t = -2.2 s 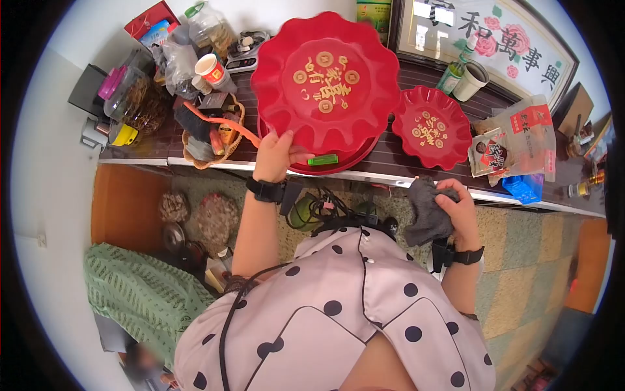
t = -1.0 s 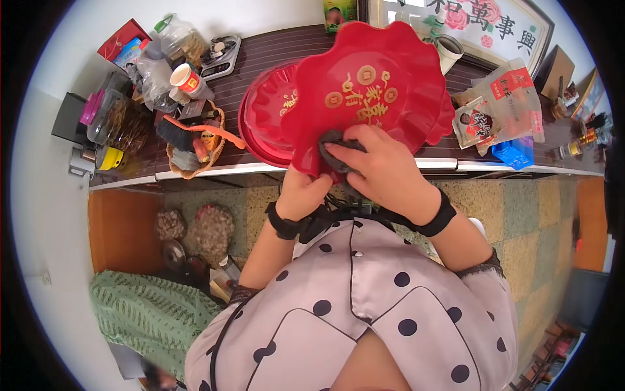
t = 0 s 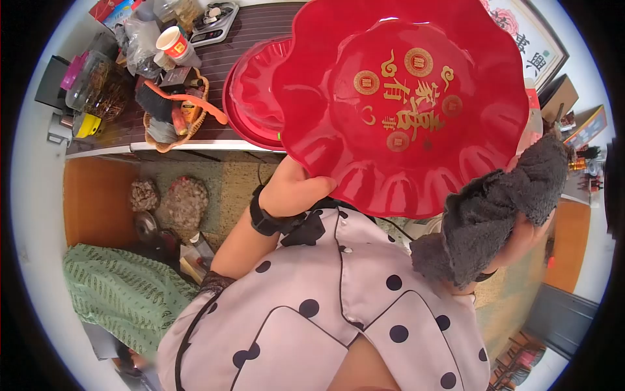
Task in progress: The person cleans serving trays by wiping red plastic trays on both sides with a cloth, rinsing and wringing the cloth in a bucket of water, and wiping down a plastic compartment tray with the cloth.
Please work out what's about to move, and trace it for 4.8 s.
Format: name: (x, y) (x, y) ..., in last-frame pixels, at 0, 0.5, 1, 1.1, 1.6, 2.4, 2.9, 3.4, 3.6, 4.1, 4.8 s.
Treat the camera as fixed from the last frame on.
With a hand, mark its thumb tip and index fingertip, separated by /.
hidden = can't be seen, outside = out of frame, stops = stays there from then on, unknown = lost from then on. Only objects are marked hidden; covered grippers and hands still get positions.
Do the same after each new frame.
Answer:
large red scalloped plastic tray: (402, 100) (399, 98) (404, 101) (397, 99) (418, 116) (382, 89) (380, 94) (371, 95) (360, 86) (379, 116) (397, 126)
dark grey cloth: (493, 210) (489, 207) (353, 139) (340, 153) (367, 168) (356, 174) (347, 190) (404, 163) (419, 152) (412, 129) (371, 151)
left hand: (328, 184)/(342, 133) (324, 185)/(337, 132) (340, 185)/(362, 137) (333, 184)/(356, 143) (340, 177)/(359, 142) (321, 152)/(331, 127) (328, 150)/(335, 129) (319, 150)/(314, 122) (320, 148)/(318, 120) (328, 169)/(336, 145) (327, 176)/(343, 135)
right hand: (510, 197)/(533, 173) (508, 198)/(532, 168) (368, 163)/(354, 122) (358, 173)/(336, 137) (372, 159)/(348, 141) (366, 173)/(364, 139) (345, 181)/(335, 151) (410, 159)/(403, 135) (433, 144)/(431, 115) (436, 101)/(440, 75) (385, 138)/(386, 102)

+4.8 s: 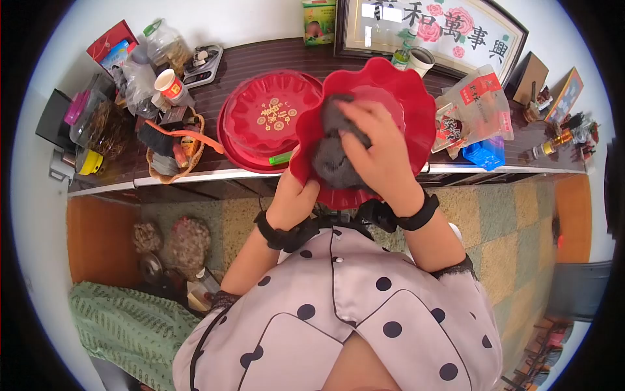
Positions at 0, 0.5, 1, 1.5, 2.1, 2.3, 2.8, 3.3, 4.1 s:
large red scalloped plastic tray: (363, 129) (354, 133) (363, 125) (342, 123) (310, 119) (300, 117) (298, 96) (302, 99) (308, 103)
dark grey cloth: (339, 147) (339, 155) (380, 197) (383, 198) (367, 134) (377, 149) (392, 141) (378, 136) (377, 146)
left hand: (312, 180)/(320, 144) (321, 174)/(323, 141) (307, 154)/(300, 113) (257, 140)/(293, 126) unknown
right hand: (349, 135)/(344, 107) (364, 148)/(352, 110) (395, 154)/(387, 137) (389, 151)/(379, 136) (372, 146)/(368, 126) (382, 149)/(377, 133) (402, 143)/(399, 119) (369, 139)/(384, 92) (388, 108)/(383, 93)

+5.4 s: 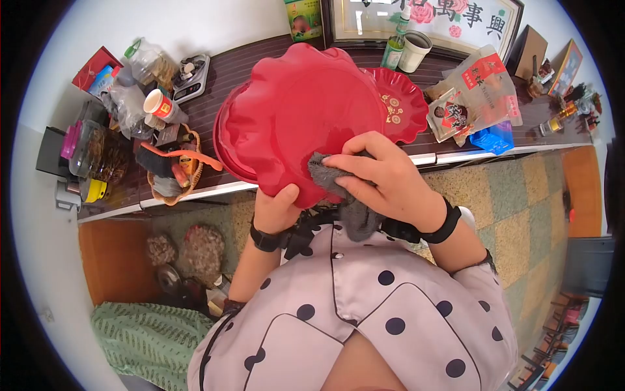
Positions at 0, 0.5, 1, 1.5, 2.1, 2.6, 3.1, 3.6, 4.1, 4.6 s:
large red scalloped plastic tray: (308, 122) (317, 126) (335, 145) (330, 143) (337, 135) (321, 143) (323, 138) (316, 148) (288, 132) (273, 130)
dark grey cloth: (347, 193) (349, 190) (361, 149) (335, 191) (318, 177) (359, 171) (313, 211) (331, 183) (359, 166) (302, 187)
left hand: (296, 187)/(292, 149) (303, 197)/(301, 160) (330, 211)/(332, 181) (337, 201)/(340, 185) (338, 207)/(339, 197) (328, 197)/(331, 179) (334, 202)/(334, 189) (333, 198)/(339, 178) (295, 175)/(295, 142) (249, 156)/(290, 133)
right hand: (346, 181)/(335, 161) (348, 169)/(336, 149) (359, 123)/(357, 98) (347, 193)/(332, 178) (327, 178)/(311, 159) (363, 158)/(352, 137) (319, 209)/(300, 195) (339, 178)/(323, 162) (364, 142)/(353, 114) (308, 195)/(300, 176)

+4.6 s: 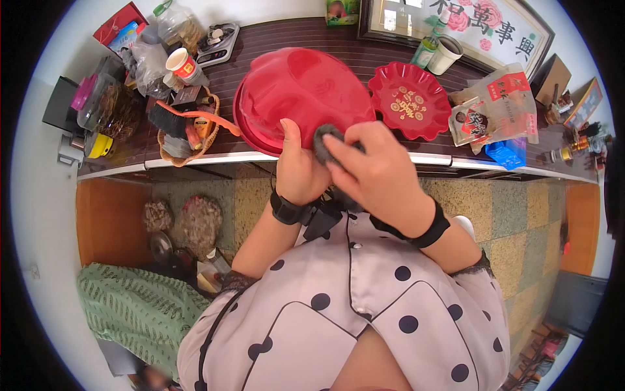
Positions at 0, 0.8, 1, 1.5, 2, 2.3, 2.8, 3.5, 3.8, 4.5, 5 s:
large red scalloped plastic tray: (310, 98) (318, 91) (313, 83) (315, 79) (333, 78) (350, 95) (361, 127) (334, 106) (350, 113) (358, 107) (348, 115)
dark grey cloth: (334, 156) (354, 153) (359, 178) (375, 162) (398, 181) (420, 186) (426, 197) (437, 144) (375, 158) (375, 172) (412, 154)
left hand: (280, 119)/(325, 104) (263, 116)/(296, 89) (243, 117)/(270, 88) (247, 120)/(266, 94) (254, 129)/(283, 95) (240, 163)/(284, 112) (287, 161)/(311, 117) (331, 159)/(320, 118) (349, 171)/(348, 129) (352, 166)/(353, 125) (340, 155)/(332, 114)
right hand: (339, 167)/(335, 145) (359, 164)/(354, 141) (363, 184)/(354, 163) (379, 164)/(373, 141) (400, 144)/(391, 123) (414, 165)/(407, 139) (418, 173)/(414, 156) (458, 121)/(461, 95) (387, 165)/(377, 125) (389, 164)/(373, 131) (423, 139)/(422, 109)

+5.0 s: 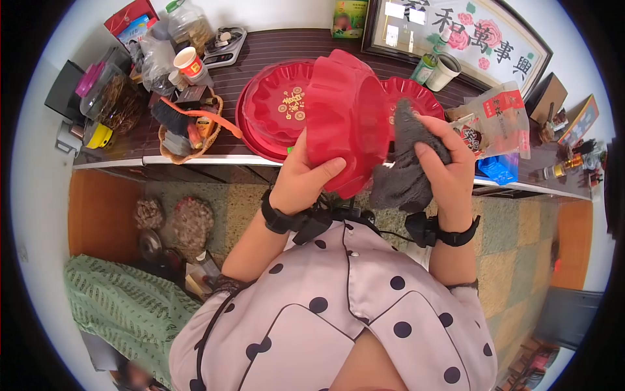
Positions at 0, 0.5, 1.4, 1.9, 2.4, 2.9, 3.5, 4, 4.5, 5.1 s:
large red scalloped plastic tray: (350, 122) (360, 116) (326, 108) (311, 97) (311, 91) (325, 89) (326, 93) (328, 95) (342, 98) (336, 100)
dark grey cloth: (408, 161) (344, 215) (355, 164) (359, 197) (402, 157) (456, 144) (441, 128) (419, 122) (391, 121) (359, 154)
left hand: (341, 159)/(335, 121) (353, 177)/(350, 133) (299, 119)/(328, 106) (271, 108)/(300, 88) (259, 112)/(280, 88) (268, 107)/(289, 87) (270, 126)/(288, 88) (297, 129)/(312, 90) (311, 147)/(329, 107) (292, 126)/(327, 120)
right hand: (419, 148)/(419, 120) (363, 204)/(341, 184) (366, 159)/(353, 132) (375, 189)/(348, 175) (438, 122)/(421, 111) (459, 155)/(454, 140) (434, 142)/(446, 123) (396, 146)/(402, 132) (364, 156)/(363, 140) (351, 193)/(337, 170)

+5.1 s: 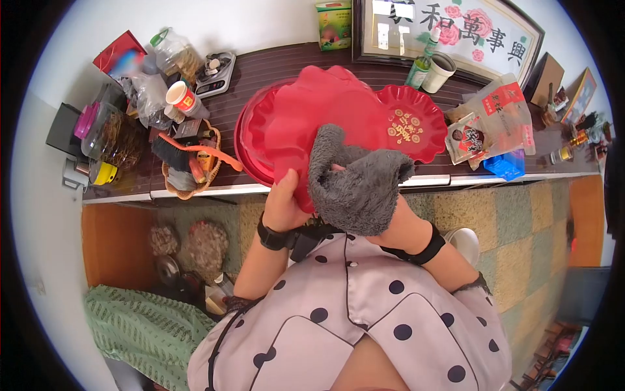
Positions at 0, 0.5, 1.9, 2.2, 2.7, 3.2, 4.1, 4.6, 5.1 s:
large red scalloped plastic tray: (327, 132) (333, 159) (334, 143) (321, 125) (433, 119) (411, 121) (410, 130) (419, 129) (419, 129)
dark grey cloth: (356, 184) (401, 118) (392, 190) (444, 195) (491, 230) (495, 248) (445, 290) (467, 288) (489, 282)
left hand: (286, 166)/(321, 152) (305, 220)/(320, 173) (268, 174)/(295, 149) (249, 166)/(270, 136) (433, 165)/(447, 154) (412, 150)/(417, 142) (409, 167)/(413, 145) (438, 186)/(445, 164) (487, 245)/(489, 240)
right hand: (352, 223)/(335, 204) (379, 167)/(371, 141) (398, 233)/(389, 208) (465, 214)/(454, 178) (502, 245)/(502, 225) (502, 262)/(503, 246) (443, 296)/(443, 291) (469, 292)/(464, 295) (485, 285)/(483, 289)

